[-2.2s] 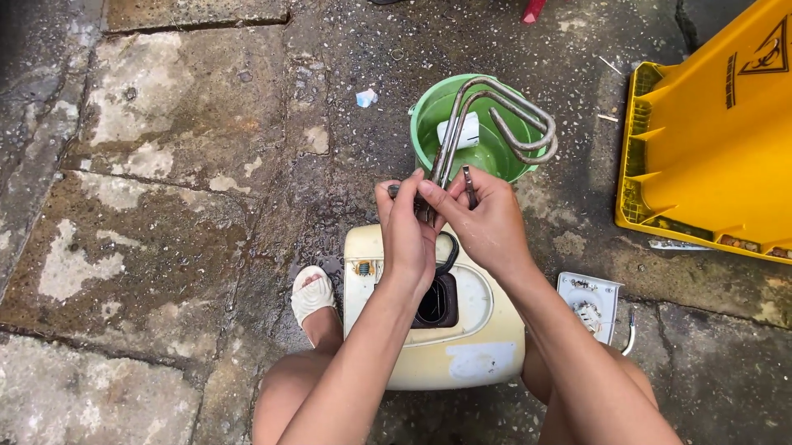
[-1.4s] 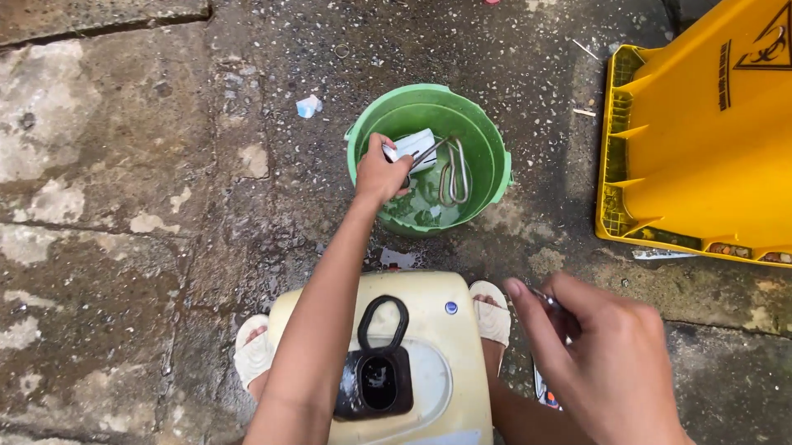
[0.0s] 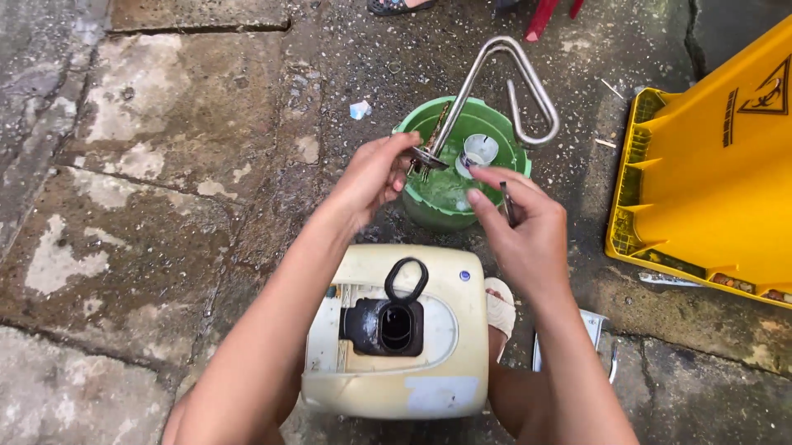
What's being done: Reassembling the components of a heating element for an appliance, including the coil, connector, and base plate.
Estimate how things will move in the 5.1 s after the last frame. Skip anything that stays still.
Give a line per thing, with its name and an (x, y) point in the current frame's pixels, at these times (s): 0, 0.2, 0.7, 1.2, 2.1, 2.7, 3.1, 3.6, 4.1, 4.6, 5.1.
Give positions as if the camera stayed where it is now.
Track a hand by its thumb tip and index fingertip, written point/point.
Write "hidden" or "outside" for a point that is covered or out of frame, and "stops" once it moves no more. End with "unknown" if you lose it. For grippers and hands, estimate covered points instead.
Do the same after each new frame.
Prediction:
coiled metal heating element: (476, 99) (490, 127) (490, 121) (487, 132) (434, 105) (432, 110) (433, 112) (427, 111) (427, 110) (436, 112) (446, 134)
thin dark metal rod tool: (507, 204) (482, 188) (501, 180) (497, 178) hidden hidden hidden hidden hidden hidden hidden
left hand: (419, 137)/(418, 149) (422, 163)/(437, 180) (427, 146)/(441, 176) (410, 129)/(422, 159) (376, 129)/(380, 143) (374, 129)/(379, 143) (393, 123)/(379, 141) (384, 123)/(368, 141) (384, 123)/(368, 141) (394, 126)/(379, 141) (411, 156)/(390, 160)
right hand: (475, 194)/(469, 176) (451, 189)/(446, 178) (472, 169)/(469, 168) (468, 182)/(459, 156) (422, 170)/(415, 146) (418, 172)/(406, 154) (418, 172)/(407, 156) (416, 173)/(403, 152) (417, 171)/(403, 151) (422, 173)/(409, 157) (419, 186)/(413, 182)

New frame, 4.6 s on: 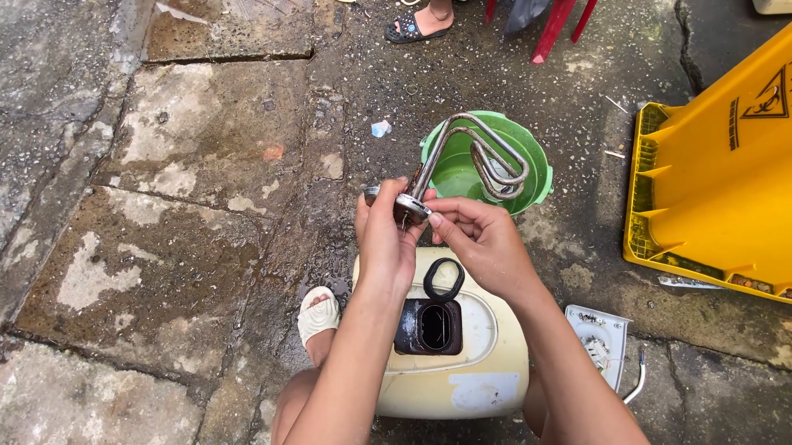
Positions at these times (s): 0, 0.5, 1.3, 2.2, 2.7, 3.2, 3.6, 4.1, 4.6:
coiled metal heating element: (445, 163) (455, 183) (444, 178) (445, 185) (434, 173) (432, 176) (431, 175) (438, 176) (438, 178)
left hand: (406, 177)/(391, 189) (423, 203)/(402, 207) (410, 195)/(393, 203) (414, 201)/(395, 210) (397, 185)/(381, 194) (394, 190)/(379, 198) (392, 192)/(377, 199) (397, 193)/(382, 200) (399, 195)/(384, 200)
right hand: (433, 219)/(420, 204) (431, 233)/(425, 229) (431, 233)/(420, 223) (434, 239)/(423, 229) (417, 224)/(406, 215) (415, 224)/(405, 216) (413, 226)/(402, 217) (417, 224)/(409, 218) (417, 224)/(410, 221)

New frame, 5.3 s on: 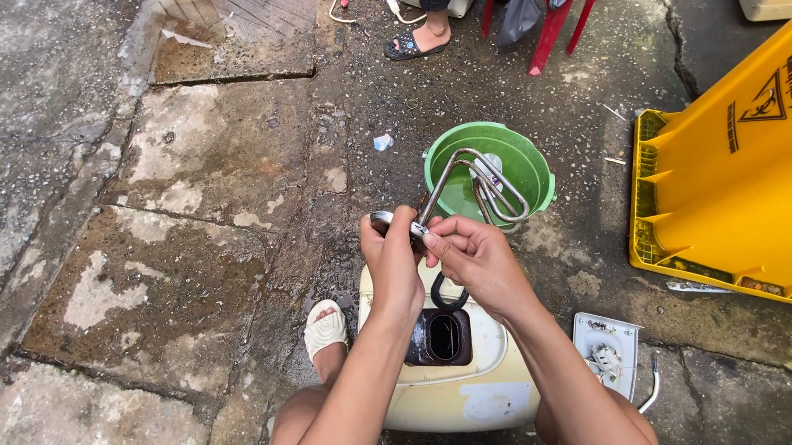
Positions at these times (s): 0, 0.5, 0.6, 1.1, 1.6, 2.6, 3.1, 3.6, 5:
coiled metal heating element: (448, 194) (433, 181) (435, 182) (436, 183) (439, 178) (437, 181) (434, 182) (439, 187) (444, 195)
left hand: (412, 213)/(396, 221) (397, 203)/(381, 209) (396, 206)/(381, 212) (399, 203)/(384, 209) (398, 202)/(381, 205) (393, 200)/(381, 201) (404, 198)/(392, 200) (419, 198)/(403, 200) (419, 206)/(404, 208)

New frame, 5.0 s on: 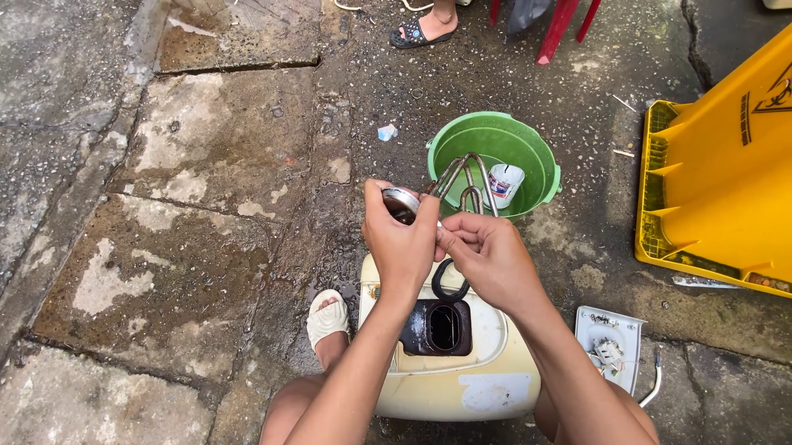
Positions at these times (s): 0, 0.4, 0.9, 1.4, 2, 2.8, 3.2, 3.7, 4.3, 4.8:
coiled metal heating element: (445, 188) (436, 170) (431, 164) (440, 175) (453, 186) (448, 188) (448, 191) (444, 188) (440, 189) (438, 190)
left hand: (420, 199)/(405, 201) (403, 183)/(389, 185) (406, 173)/(391, 177) (417, 190)/(400, 191) (414, 176)/(405, 202) (413, 173)/(403, 202) (409, 174)/(403, 203) (404, 175)/(399, 200) (402, 175)/(397, 201) (412, 175)/(404, 203)
right hand: (434, 233)/(428, 238) (453, 215)/(432, 201) (427, 222)/(415, 203) (432, 219)/(423, 211) (445, 230)/(436, 223) (446, 230)/(433, 228) (447, 232)/(433, 233) stops

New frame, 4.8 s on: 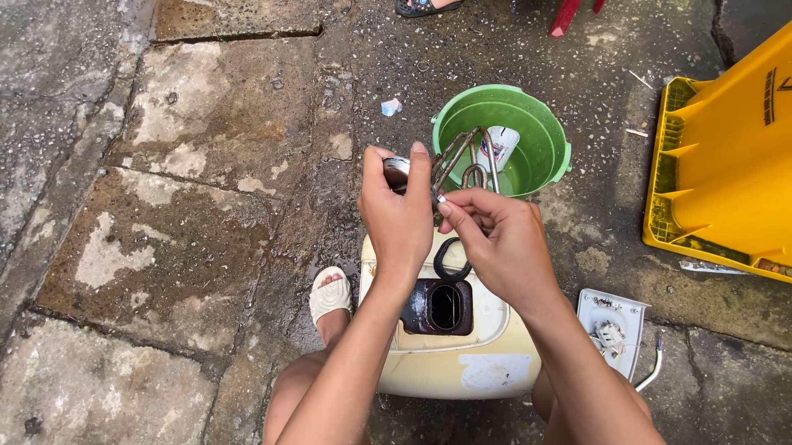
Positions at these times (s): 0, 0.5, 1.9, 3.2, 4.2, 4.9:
coiled metal heating element: (443, 163) (443, 165) (439, 166) (435, 175) (439, 178) (436, 185)
left hand: (416, 146)/(407, 176) (409, 151)/(401, 179) (396, 144)/(399, 173) (385, 144)/(401, 175) (412, 156)/(413, 186) (415, 151)/(407, 161)
right hand: (448, 207)/(434, 210) (441, 205)/(431, 211) (429, 212)/(422, 211) (427, 211)/(413, 212) (435, 207)/(434, 206) (450, 185)/(448, 185)

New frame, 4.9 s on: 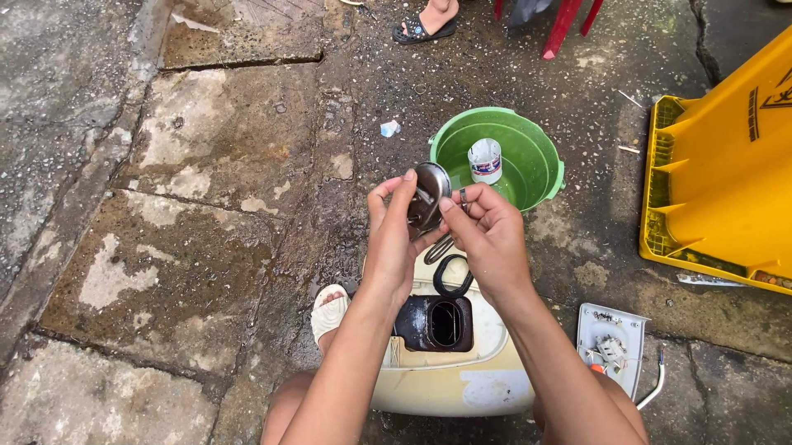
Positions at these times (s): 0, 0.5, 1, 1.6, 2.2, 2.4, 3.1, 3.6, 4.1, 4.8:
coiled metal heating element: (431, 204) (439, 196) (437, 176) (449, 177) (429, 182) (427, 183) (425, 185) (425, 185) (429, 186) (430, 192)
thin dark metal rod tool: (464, 200) (476, 209) hidden hidden hidden hidden hidden hidden hidden (494, 281)
left hand: (410, 172)/(403, 182) (433, 181)/(441, 202) (394, 147)/(423, 176) (417, 154)/(459, 170) (419, 162)/(450, 176) (417, 164)/(444, 176) (405, 169)/(420, 183) (404, 168)/(414, 183) (407, 169)/(413, 183) (422, 182)/(417, 190)
right hand: (445, 203)/(443, 203) (454, 199)/(452, 200) (447, 213)/(429, 195) (453, 197)/(442, 185) (452, 194)/(435, 196) (450, 198)/(435, 197) (458, 193)/(440, 201) (460, 196)/(442, 199) (468, 195)/(448, 201) (471, 195)/(457, 214)

